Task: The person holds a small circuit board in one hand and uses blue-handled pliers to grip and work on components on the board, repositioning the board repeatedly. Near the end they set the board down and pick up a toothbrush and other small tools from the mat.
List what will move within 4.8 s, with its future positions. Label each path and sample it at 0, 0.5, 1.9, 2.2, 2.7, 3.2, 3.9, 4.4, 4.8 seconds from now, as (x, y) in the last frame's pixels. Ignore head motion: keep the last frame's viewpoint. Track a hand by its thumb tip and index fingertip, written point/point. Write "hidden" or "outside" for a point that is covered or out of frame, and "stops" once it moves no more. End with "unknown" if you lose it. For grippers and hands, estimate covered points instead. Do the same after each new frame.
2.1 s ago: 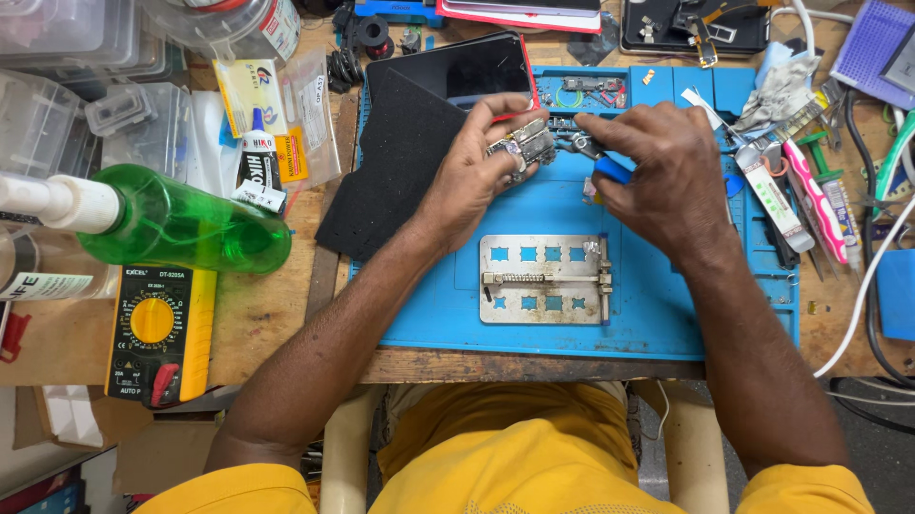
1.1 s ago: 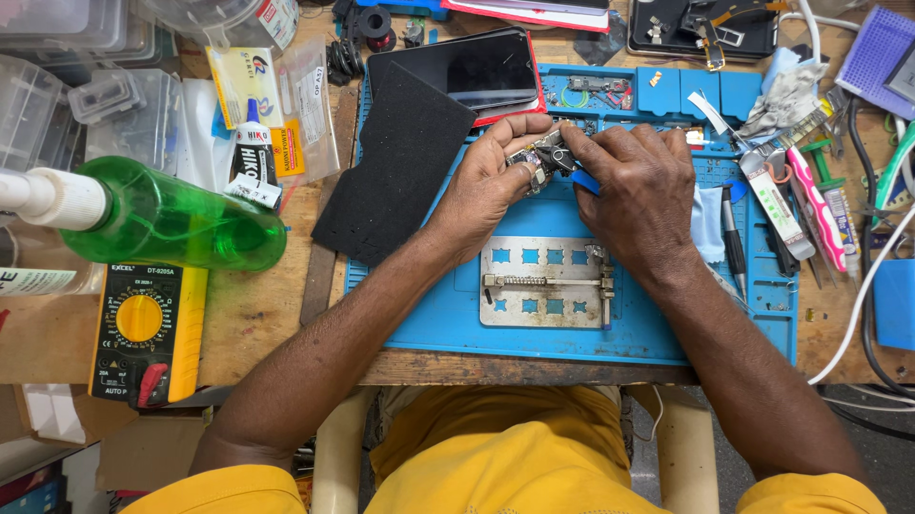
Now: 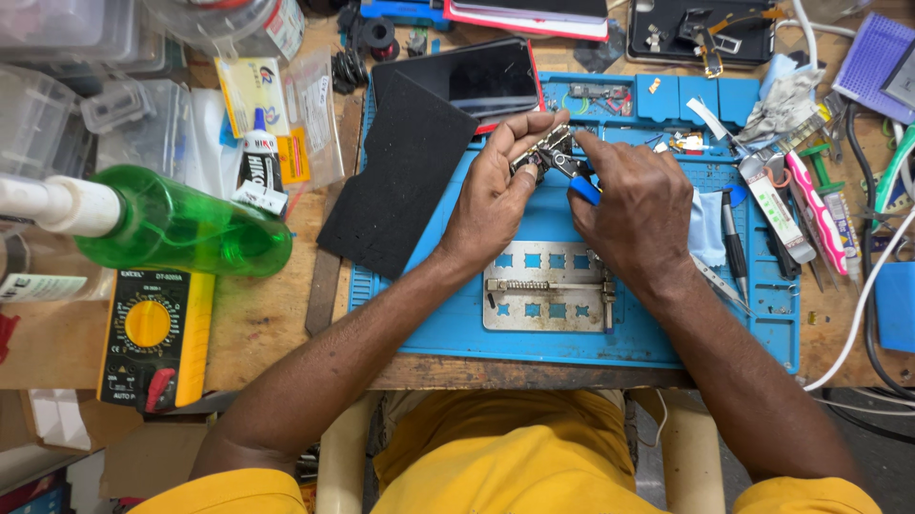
small circuit board: (539, 150) (539, 146) (538, 140) (536, 140) (546, 147) (548, 159) (547, 173) (543, 162) (542, 164)
left hand: (537, 166)/(552, 119) (533, 168)/(543, 115) (532, 174)/(534, 117) (530, 173)/(531, 118) (527, 164)/(537, 110) (524, 160)/(563, 113) (518, 154)/(571, 132) (513, 148)/(559, 118) (515, 152)/(557, 121)
right hand: (576, 187)/(579, 139) (571, 183)/(578, 137) (571, 180)/(580, 145) (568, 180)/(580, 144) (567, 182)/(582, 152) (571, 189)/(573, 164) (565, 205)/(563, 195) (563, 196)/(567, 182) (564, 197)/(567, 173)

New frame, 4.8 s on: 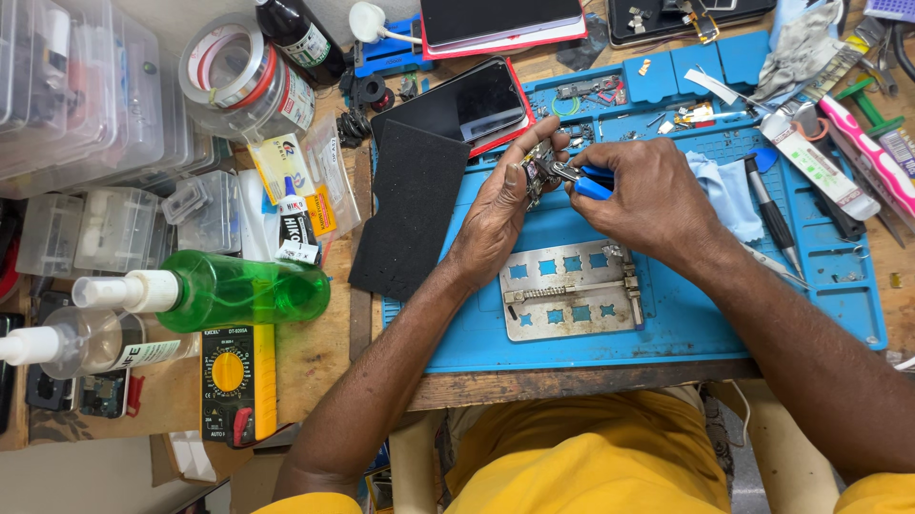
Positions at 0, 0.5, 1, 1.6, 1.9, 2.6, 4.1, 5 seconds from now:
small circuit board: (539, 171) (537, 168) (535, 161) (543, 174) (540, 171) (536, 175) (509, 178) (510, 198)
left hand: (505, 167)/(550, 125) (511, 171)/(548, 122) (526, 184)/(547, 120) (499, 165)/(559, 127) (501, 164)/(554, 127) (495, 169)/(556, 138) (462, 135)/(547, 152) (443, 140)/(526, 178)
right hand: (578, 196)/(578, 171) (574, 195)/(578, 171) (575, 193)/(577, 180) (567, 199)/(586, 209) (576, 193)/(583, 185) (581, 189)/(585, 153) (596, 181)/(595, 148) (582, 193)/(570, 162)

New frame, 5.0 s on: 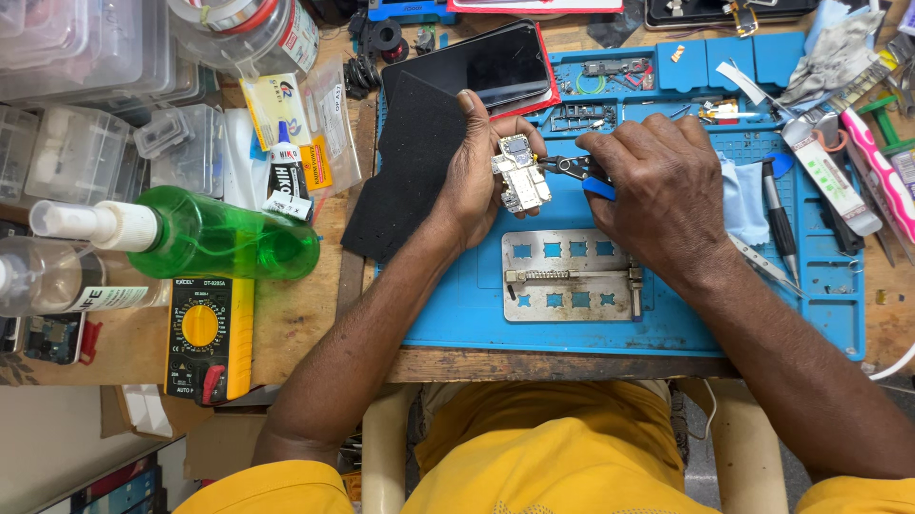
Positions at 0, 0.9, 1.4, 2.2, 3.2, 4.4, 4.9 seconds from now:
blue-handled pliers: (589, 177) (583, 185) (582, 191) (577, 192) (586, 175) (596, 192) (595, 201)
left hand: (459, 103)/(539, 155) (475, 111)/(534, 171) (487, 122)/(535, 176) (502, 133)/(534, 162) (510, 169)/(541, 149) (488, 156)/(552, 167) (474, 135)/(551, 173)
right hand: (592, 178)/(586, 144) (588, 196)/(576, 160) (588, 191)/(583, 171) (590, 192)/(583, 161) (580, 185)/(583, 159) (573, 204)/(583, 191) (573, 219)/(579, 210)

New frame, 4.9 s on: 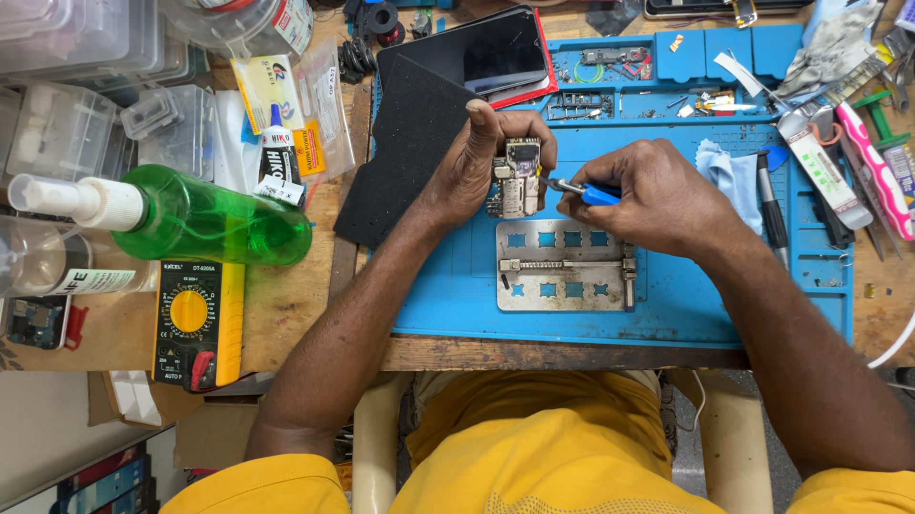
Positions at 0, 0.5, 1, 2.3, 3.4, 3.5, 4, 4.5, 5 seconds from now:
small circuit board: (518, 177) (517, 161) (531, 159) (542, 161) stops
blue-handled pliers: (590, 193) (583, 172) (585, 168) (615, 150) (594, 164) (594, 164) (600, 170) (594, 165) (593, 166)
left hand: (470, 121)/(546, 163) (456, 90)/(533, 137) (477, 111)/(536, 135) (491, 127)/(544, 140) (524, 151)/(544, 132) (525, 151)/(544, 133) (505, 145)/(549, 140) (507, 139)/(544, 136) (497, 131)/(541, 139)
right hand: (568, 211)/(574, 201) (583, 181)/(584, 154) (587, 175)/(590, 148) (602, 158)/(603, 136) (590, 172)/(596, 144) (588, 170)/(594, 145) (593, 181)/(589, 160) (593, 173)/(595, 143) (595, 172)/(597, 137)

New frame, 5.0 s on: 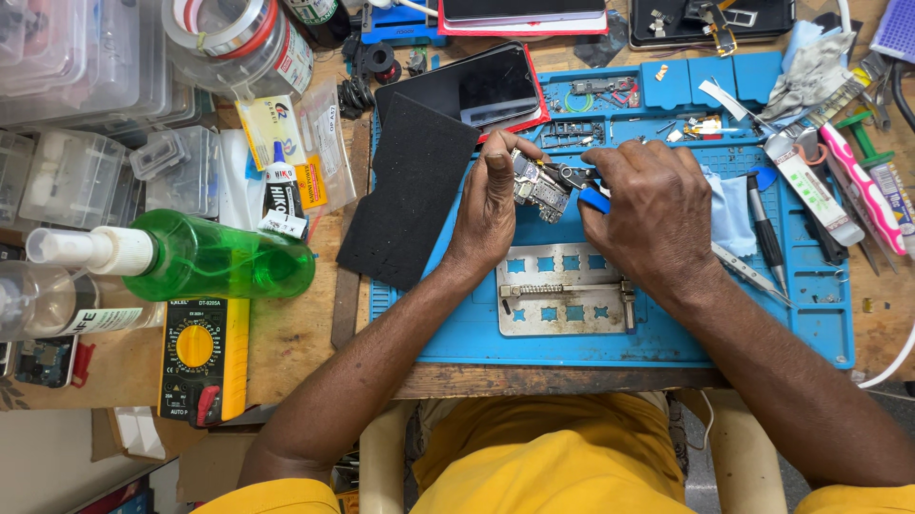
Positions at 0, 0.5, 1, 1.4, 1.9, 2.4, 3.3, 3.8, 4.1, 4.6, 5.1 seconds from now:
left hand: (492, 161)/(536, 165) (482, 150)/(542, 173) (478, 142)/(545, 185) (492, 133)/(555, 149) (534, 152)/(557, 167) (535, 158)/(556, 173) (526, 147)/(552, 162) stops
right hand: (590, 195)/(590, 161) (593, 198)/(592, 171) (586, 215)/(579, 193) (590, 209)/(582, 193) (586, 210)/(580, 199) (595, 214)/(580, 191) (594, 190)/(590, 159) (596, 193)/(590, 155) (597, 191)/(588, 155) (600, 190)/(590, 148) (597, 191)/(587, 155)

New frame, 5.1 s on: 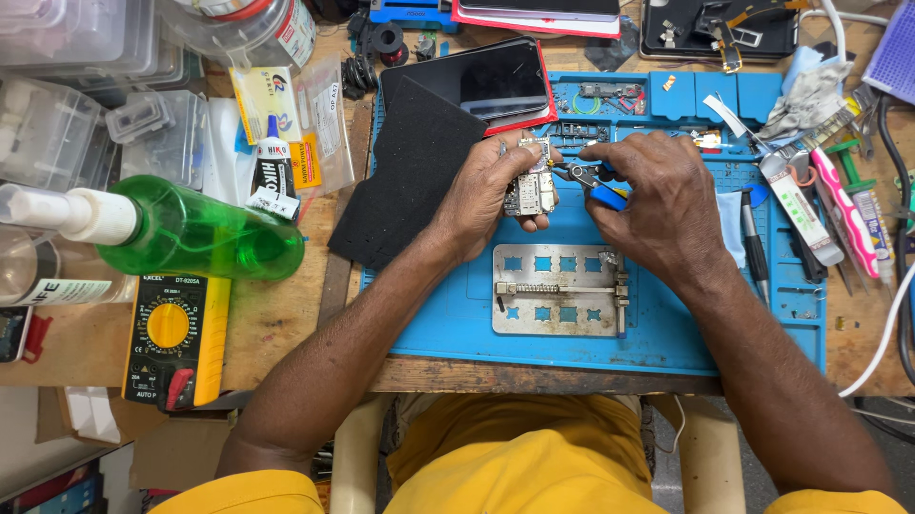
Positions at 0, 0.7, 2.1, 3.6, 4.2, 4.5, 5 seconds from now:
small circuit board: (532, 181) (541, 175) (551, 179) (556, 192) (551, 181) stops
blue-handled pliers: (599, 186) (606, 178) (621, 185) (629, 197) (624, 187) (622, 177) (618, 178)
left hand: (531, 143)/(556, 159) (537, 140)/(566, 154) (559, 148)/(576, 150) (569, 165)/(580, 167) (562, 151)/(576, 163) (551, 141)/(569, 158) (553, 144)/(569, 162)
right hand: (595, 196)/(589, 158) (595, 190)/(590, 153) (588, 191)/(602, 177) (601, 225)/(598, 218) (596, 207)/(601, 188) (604, 181)/(608, 155) (603, 184)/(603, 157)

